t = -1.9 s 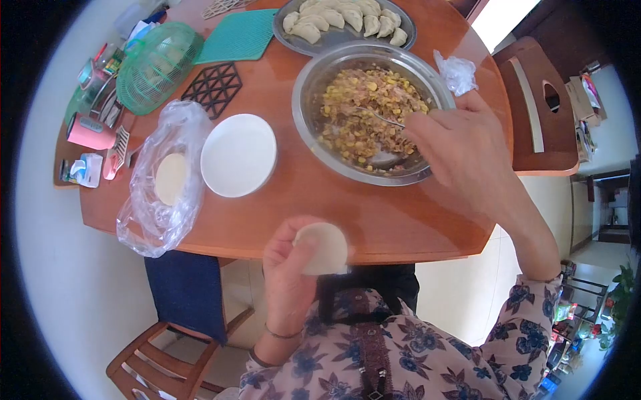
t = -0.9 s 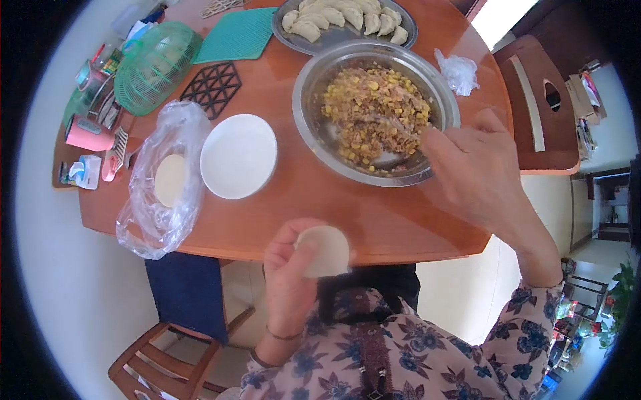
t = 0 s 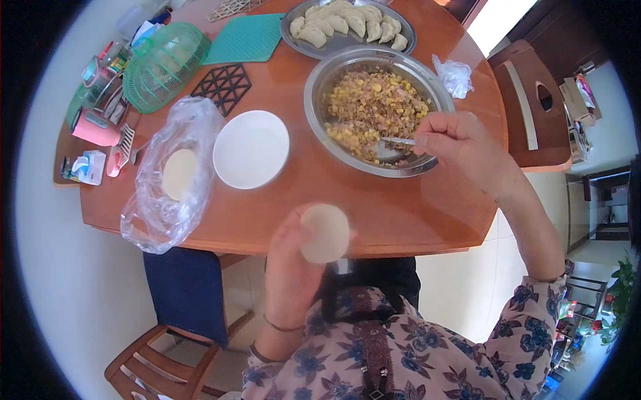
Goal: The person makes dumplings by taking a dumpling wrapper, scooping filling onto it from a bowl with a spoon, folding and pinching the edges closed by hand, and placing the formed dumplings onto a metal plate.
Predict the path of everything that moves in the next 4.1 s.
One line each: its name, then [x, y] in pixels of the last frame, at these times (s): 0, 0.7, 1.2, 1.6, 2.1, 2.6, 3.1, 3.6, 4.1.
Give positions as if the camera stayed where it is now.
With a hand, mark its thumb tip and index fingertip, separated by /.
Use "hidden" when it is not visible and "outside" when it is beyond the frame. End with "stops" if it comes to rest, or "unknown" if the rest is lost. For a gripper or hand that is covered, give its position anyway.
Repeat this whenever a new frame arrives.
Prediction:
round dumpling wrapper: [324, 233] [326, 226] [330, 225] [326, 212] [322, 206] [332, 197] [338, 183] [338, 163] [352, 166]
metal spoon: [393, 140] [406, 127] [396, 152] [404, 136] [417, 139] [405, 154] [404, 152] [425, 127] [428, 151]
left hand: [310, 222]/[322, 206] [305, 215]/[318, 197] [309, 211]/[324, 196] [297, 199]/[316, 179] [284, 194]/[311, 175] [290, 185]/[324, 163] [303, 172]/[329, 148] [279, 152]/[327, 126] [290, 179]/[327, 134]
right hand: [420, 139]/[422, 151] [421, 129]/[424, 132] [417, 156]/[417, 160] [430, 136]/[429, 145] [440, 141]/[442, 150] [431, 157]/[436, 167] [430, 155]/[429, 167] [448, 131]/[446, 139] [465, 173]/[462, 179]

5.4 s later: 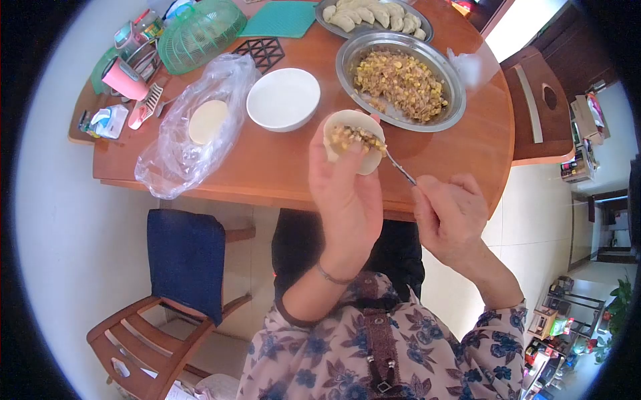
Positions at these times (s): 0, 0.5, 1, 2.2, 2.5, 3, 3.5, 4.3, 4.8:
round dumpling wrapper: [355, 142] [360, 145] [354, 156] [356, 166] [356, 163] [369, 158] [371, 152] [378, 157] [368, 148]
metal spoon: [393, 162] [405, 163] [404, 169] [407, 164] [410, 157] [413, 153] [420, 141] [418, 140] [434, 112]
left hand: [356, 141]/[341, 116] [364, 142]/[348, 117] [327, 150]/[342, 129] [291, 156]/[346, 137] [293, 152]/[345, 134] [302, 144]/[362, 127] [298, 137]/[365, 122] [299, 139]/[373, 123] [287, 135]/[360, 117]
right hand: [417, 192]/[418, 182] [428, 191]/[432, 185] [436, 198]/[437, 190] [444, 188]/[446, 183] [444, 181]/[449, 176] [449, 174]/[450, 169] [454, 160]/[458, 157] [450, 163]/[455, 159] [469, 137]/[471, 133]

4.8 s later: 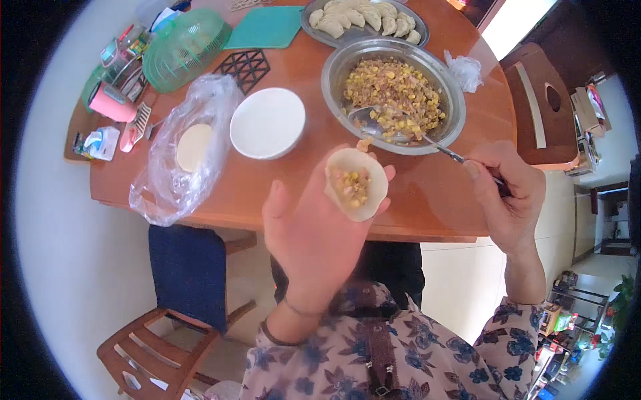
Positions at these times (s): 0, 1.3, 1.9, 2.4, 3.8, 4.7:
round dumpling wrapper: [356, 184] [351, 165] [359, 186] [364, 180] [348, 213] [334, 222]
metal spoon: [429, 140] [429, 121] [413, 133] [433, 126] [404, 216] [393, 223]
left hand: [266, 180]/[348, 146] [271, 164]/[337, 137] [277, 184]/[347, 154] [284, 174]/[353, 149] [269, 226]/[333, 172] [253, 236]/[318, 179]
right hand: [468, 167]/[470, 164] [454, 124]/[453, 132] [443, 150]/[447, 145] [454, 130]/[453, 133] [448, 251]/[451, 243] [435, 256]/[438, 253]

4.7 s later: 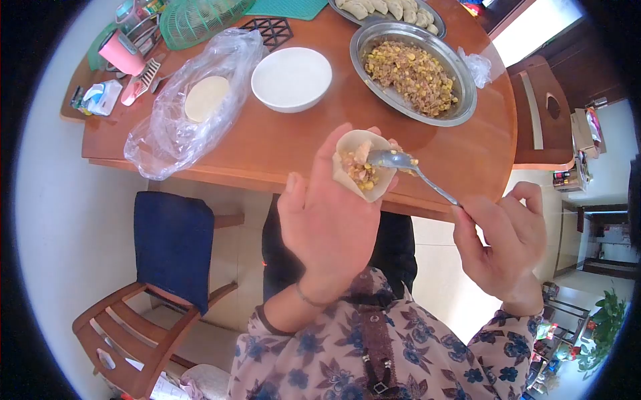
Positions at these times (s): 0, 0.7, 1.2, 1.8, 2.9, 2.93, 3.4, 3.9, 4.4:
round dumpling wrapper: [365, 165] [364, 167] [366, 167] [363, 166] [362, 177] [362, 178] [362, 181] [359, 187] [362, 198]
metal spoon: [421, 174] [421, 177] [424, 179] [426, 179] [422, 185] [422, 185] [430, 179] [420, 185] [406, 209]
left hand: [277, 169]/[347, 125] [334, 160]/[352, 128] [366, 163]/[356, 128] [375, 166]/[355, 131] [359, 170]/[357, 145] [359, 170]/[356, 145] [338, 171]/[358, 151] [306, 166]/[355, 151] [312, 173]/[363, 164]
right hand: [458, 211]/[465, 202] [461, 207]/[468, 210] [460, 205]/[468, 208] [460, 204]/[469, 208] [459, 206]/[466, 208] [459, 206]/[466, 209] [470, 200]/[475, 205] [462, 204]/[470, 204] [449, 227]/[455, 220]

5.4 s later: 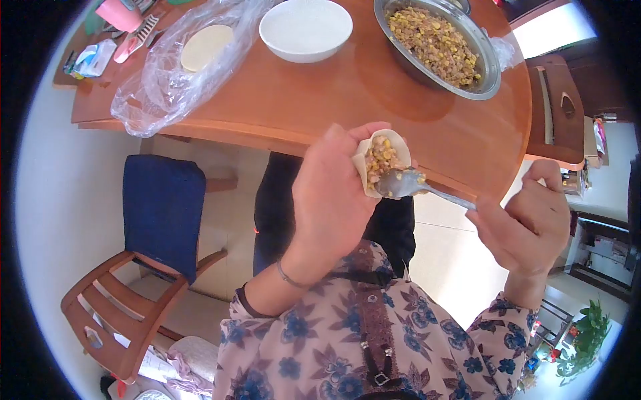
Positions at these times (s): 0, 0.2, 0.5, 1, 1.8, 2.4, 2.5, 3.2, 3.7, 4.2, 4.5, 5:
round dumpling wrapper: [383, 163] [382, 167] [376, 167] [385, 173] [389, 171] [406, 185] [406, 190] [402, 194] [402, 192] [401, 193] [391, 195] [391, 199]
metal spoon: [435, 191] [428, 188] [455, 178] [446, 179] [466, 67] [468, 79] stops
left hand: [340, 127]/[382, 128] [327, 130]/[383, 132] [314, 127]/[379, 131] [325, 129]/[389, 137] [321, 121]/[400, 133] [359, 132]/[419, 145] [386, 152]/[417, 153] [390, 163]/[409, 151] [352, 141]/[409, 150] [344, 140]/[409, 152] [393, 168]/[404, 155] [416, 220]/[400, 156]
right hand: [472, 215]/[483, 205] [467, 208]/[476, 200] [494, 209]/[510, 196] [483, 206]/[499, 193] [483, 78]/[488, 74] [422, 200]/[437, 160] [416, 197]/[430, 162] [411, 207]/[396, 188] [403, 224]/[391, 204] [416, 223]/[406, 203] [435, 220]/[426, 199] [414, 215]/[411, 205]

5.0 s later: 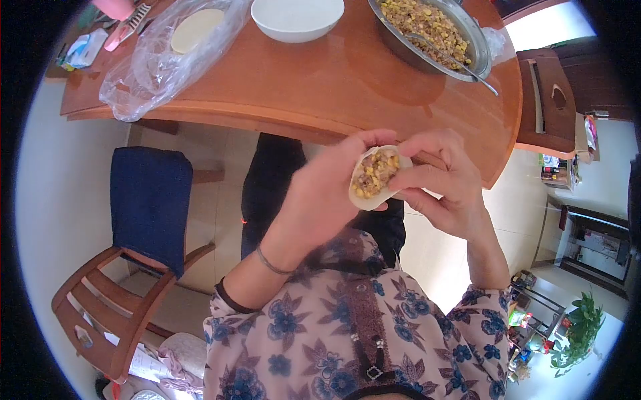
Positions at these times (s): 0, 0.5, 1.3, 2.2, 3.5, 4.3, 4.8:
round dumpling wrapper: [378, 177] [370, 183] [362, 204] [355, 200] [348, 195] [345, 190] [344, 187]
left hand: [404, 197]/[387, 135] [388, 208]/[371, 130] [374, 212]/[364, 163] [378, 211]/[367, 159] [367, 208]/[370, 187] [370, 211]/[374, 191] [355, 193]/[355, 167]
right hand: [401, 193]/[398, 182] [389, 188]/[390, 178] [383, 203]/[374, 185] [371, 201]/[368, 183] [352, 196]/[349, 184] [343, 199]/[344, 190] [379, 209]/[390, 167]

